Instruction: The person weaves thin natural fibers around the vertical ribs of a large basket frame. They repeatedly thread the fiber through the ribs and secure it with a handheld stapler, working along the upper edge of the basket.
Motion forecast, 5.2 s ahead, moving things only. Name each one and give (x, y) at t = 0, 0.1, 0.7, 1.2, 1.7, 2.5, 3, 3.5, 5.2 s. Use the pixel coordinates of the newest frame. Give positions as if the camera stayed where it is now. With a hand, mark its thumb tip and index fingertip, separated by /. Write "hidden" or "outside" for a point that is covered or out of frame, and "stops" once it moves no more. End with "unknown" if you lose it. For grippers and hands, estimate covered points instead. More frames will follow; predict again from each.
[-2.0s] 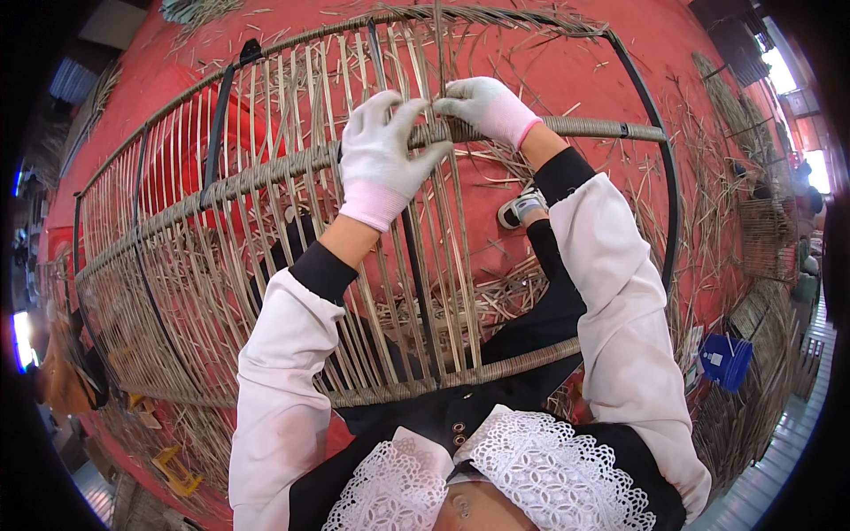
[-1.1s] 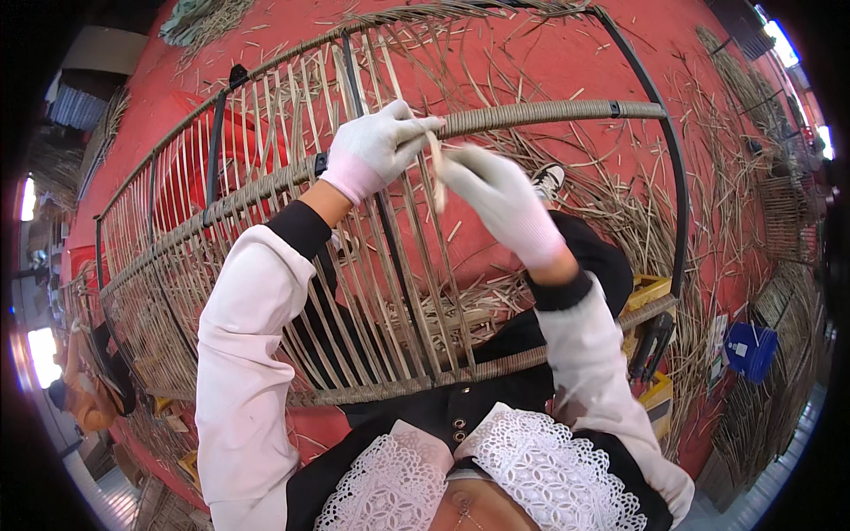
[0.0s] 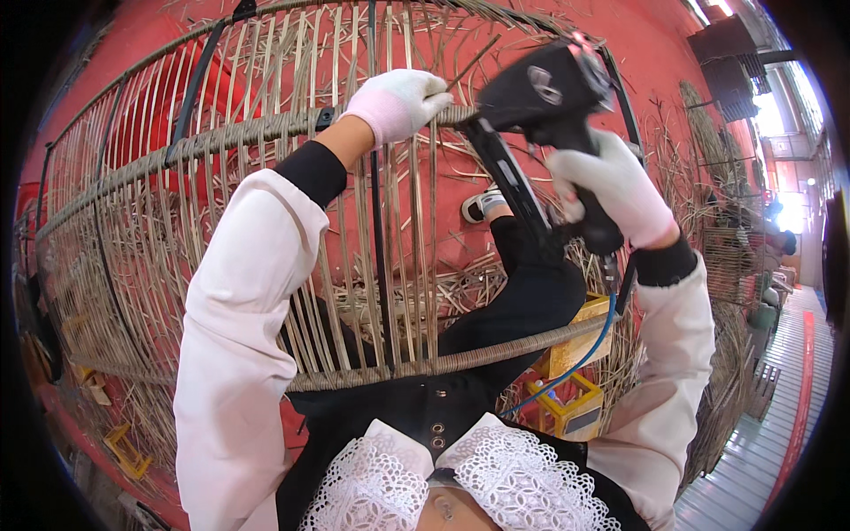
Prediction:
black pneumatic stapler: (551, 117) (522, 99) (590, 165) (601, 329) (598, 332) stops
thin tan fiber strip: (458, 77) (445, 84) (447, 88) (441, 76) (436, 65) stops
thin tan fiber strip: hidden hidden hidden hidden hidden (394, 23) (417, 6) outside (414, 82)
left hand: (448, 100)/(429, 103) (446, 100)/(429, 104) (448, 96)/(423, 102) (416, 80)/(412, 81) outside (405, 0)/outside (406, 4)/outside outside outside
right hand: (562, 165)/(571, 181) (532, 141)/(540, 157) (600, 200)/(602, 212) (598, 330)/(613, 327) (566, 240)/(571, 224) (391, 16)/(385, 15) (417, 13)/(410, 12) (405, 15)/(401, 17) (420, 183)/(425, 181)

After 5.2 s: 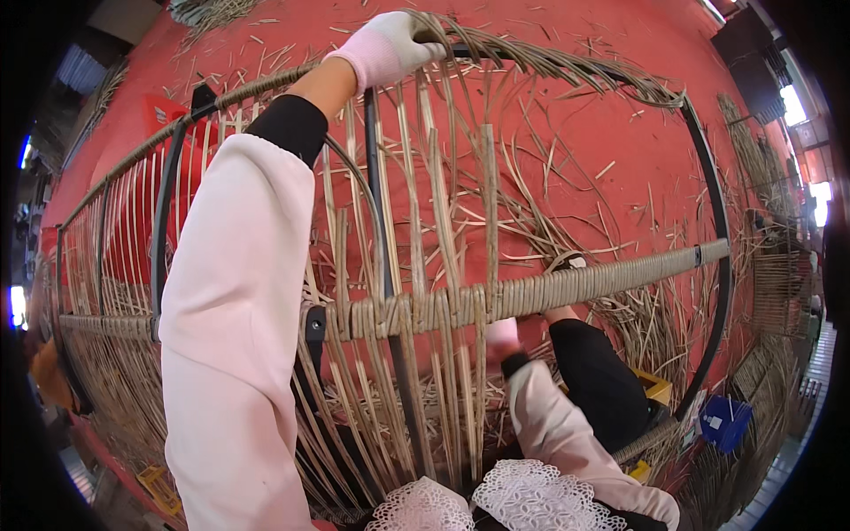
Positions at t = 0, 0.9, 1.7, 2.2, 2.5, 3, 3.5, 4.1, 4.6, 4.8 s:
black pneumatic stapler: (646, 418) (646, 418) (646, 418) (646, 418) (646, 418) (646, 418) (646, 418) (643, 422) (744, 419) (687, 347)
thin tan fiber strip: (454, 173) (470, 79) (494, 472) (490, 497) (542, 503) (530, 189) (520, 324) (531, 246) (546, 242) (545, 245)
left hand: (441, 46)/(436, 40) (451, 37)/(463, 36) (469, 525)/(478, 514) (494, 493)/(501, 496) (533, 484)/(527, 478) (504, 289)/(494, 251) (518, 299)/(505, 251) (521, 252)/(497, 233) (532, 252)/(504, 239) (535, 248)/(504, 247)
right hand: (469, 286)/(474, 280) (460, 69)/(456, 62) (490, 454)/(490, 453) (489, 474)/(489, 469) (493, 497)/(491, 490) (494, 220)/(495, 216) (508, 300)/(501, 291) (649, 419)/(654, 421) (733, 441)/(725, 450) (683, 399)/(685, 404)

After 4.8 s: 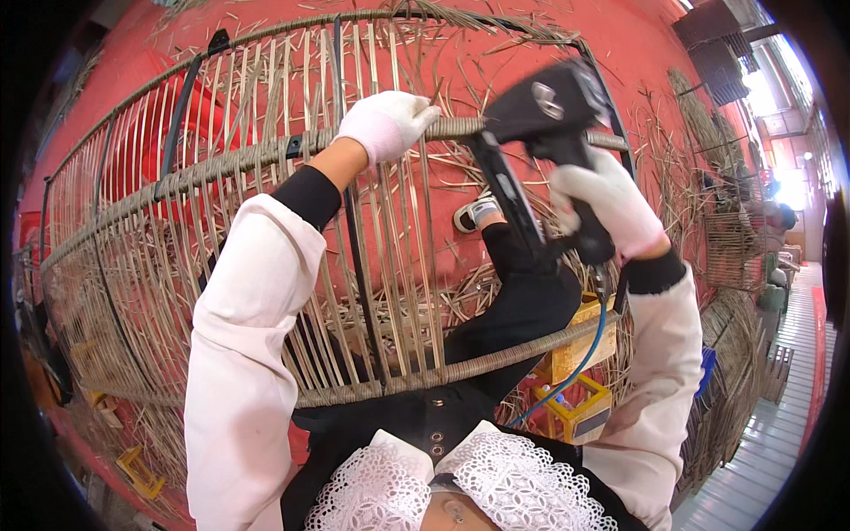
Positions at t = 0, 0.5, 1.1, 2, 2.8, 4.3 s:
black pneumatic stapler: (547, 139) (530, 124) (594, 316) (596, 327) stops
left hand: (435, 110)/(419, 121) (434, 109)/(416, 123) (389, 54)/(386, 49) (392, 8)/(394, 9) (386, 9)/(385, 8) (400, 3)/outside
right hand: (564, 185)/(571, 195) (551, 165)/(565, 175) (592, 331)/(611, 325) (387, 35)/(386, 23) (381, 36)/(381, 27) (415, 32)/(415, 26)

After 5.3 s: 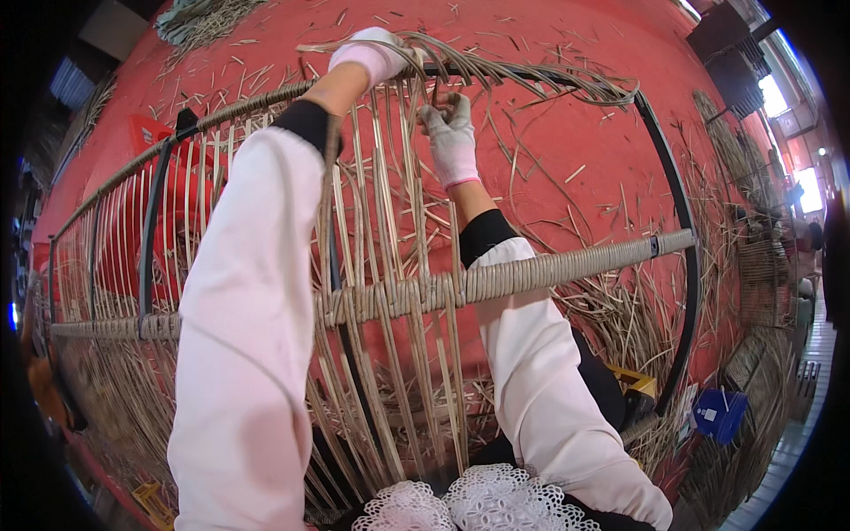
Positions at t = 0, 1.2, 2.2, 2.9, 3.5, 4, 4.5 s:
thin tan fiber strip: (433, 90) (480, 490) (479, 482) (525, 482) (471, 199) (478, 312) (530, 347)
left hand: (416, 54)/(399, 55) (475, 516)/(482, 508) (488, 488)/(491, 489) (467, 291)/(444, 246) (453, 280)/(432, 244) (479, 278)/(460, 243) (480, 284)/(503, 258)
right hand: (425, 109)/(441, 94) (473, 469)/(475, 469) (480, 477)/(487, 473) (481, 486)/(486, 483) (451, 228)/(462, 216) (487, 283)/(482, 277) (565, 376)/(556, 358)

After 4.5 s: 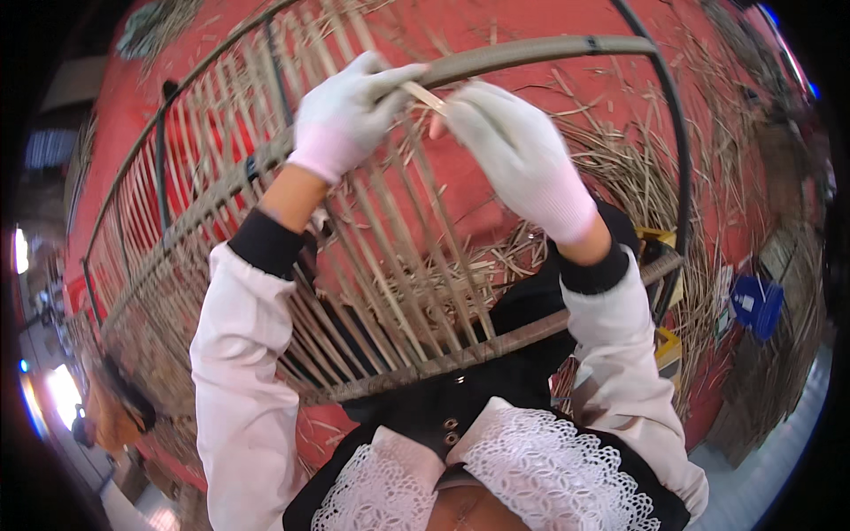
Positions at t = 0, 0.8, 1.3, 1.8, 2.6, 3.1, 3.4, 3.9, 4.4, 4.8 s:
black pneumatic stapler: (655, 272) (755, 300) (477, 42) (741, 176) (679, 251) (661, 268) stops
thin tan fiber strip: (425, 97) (429, 27) (407, 52) (408, 21) (390, 30) stops
thin tan fiber strip: hidden hidden hidden hidden hidden outside outside (381, 21) outside outside
left hand: (404, 89)/(423, 68) (401, 65)/(393, 72) (412, 69)/(406, 79) (397, 68)/(397, 76) outside outside outside outside outside outside
right hand: (484, 129)/(477, 121) (745, 308)/(743, 304) (491, 94)/(512, 110) (743, 189)/(743, 198) (668, 202)/(678, 181) outside outside (402, 54)/(402, 48) (399, 44)/(395, 46) outside

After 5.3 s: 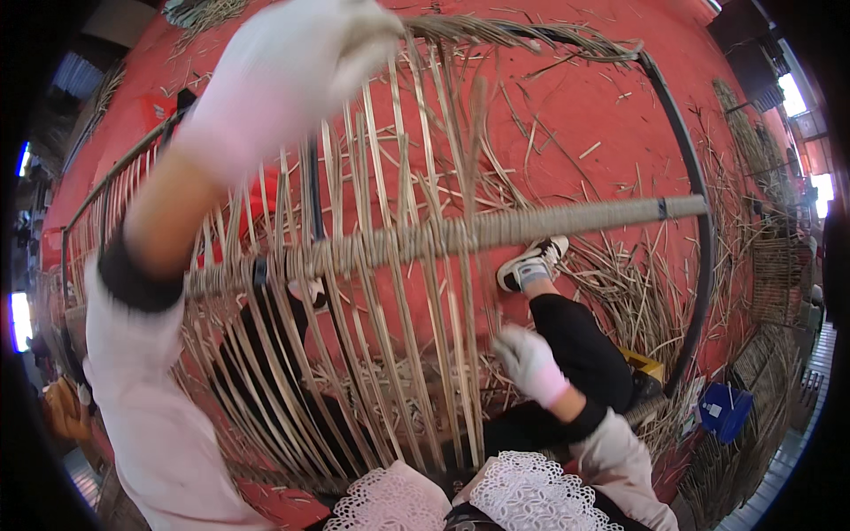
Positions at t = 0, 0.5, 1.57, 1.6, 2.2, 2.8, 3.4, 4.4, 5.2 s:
black pneumatic stapler: (643, 392) (643, 392) (643, 392) (643, 392) (643, 392) (643, 392) (632, 391) (612, 246) (642, 397)
thin tan fiber strip: (491, 312) (485, 448) (514, 484) (544, 477) (500, 138) (503, 251) (532, 202) (507, 212) (509, 176)
left hand: (386, 46)/(388, 29) (491, 470)/(501, 466) (527, 441)/(521, 434) (536, 422)/(521, 405) (468, 221)/(455, 196) (498, 248)/(487, 202) (501, 206)/(481, 195) (503, 209)/(491, 209) (393, 223)/(365, 180)
right hand: (493, 346)/(496, 344) (489, 449)/(493, 446) (494, 465)/(493, 462) (490, 458)/(491, 455) (475, 185)/(479, 178) (483, 260)/(479, 255) (621, 408)/(627, 413) (609, 322)/(619, 334) (629, 400)/(648, 394)

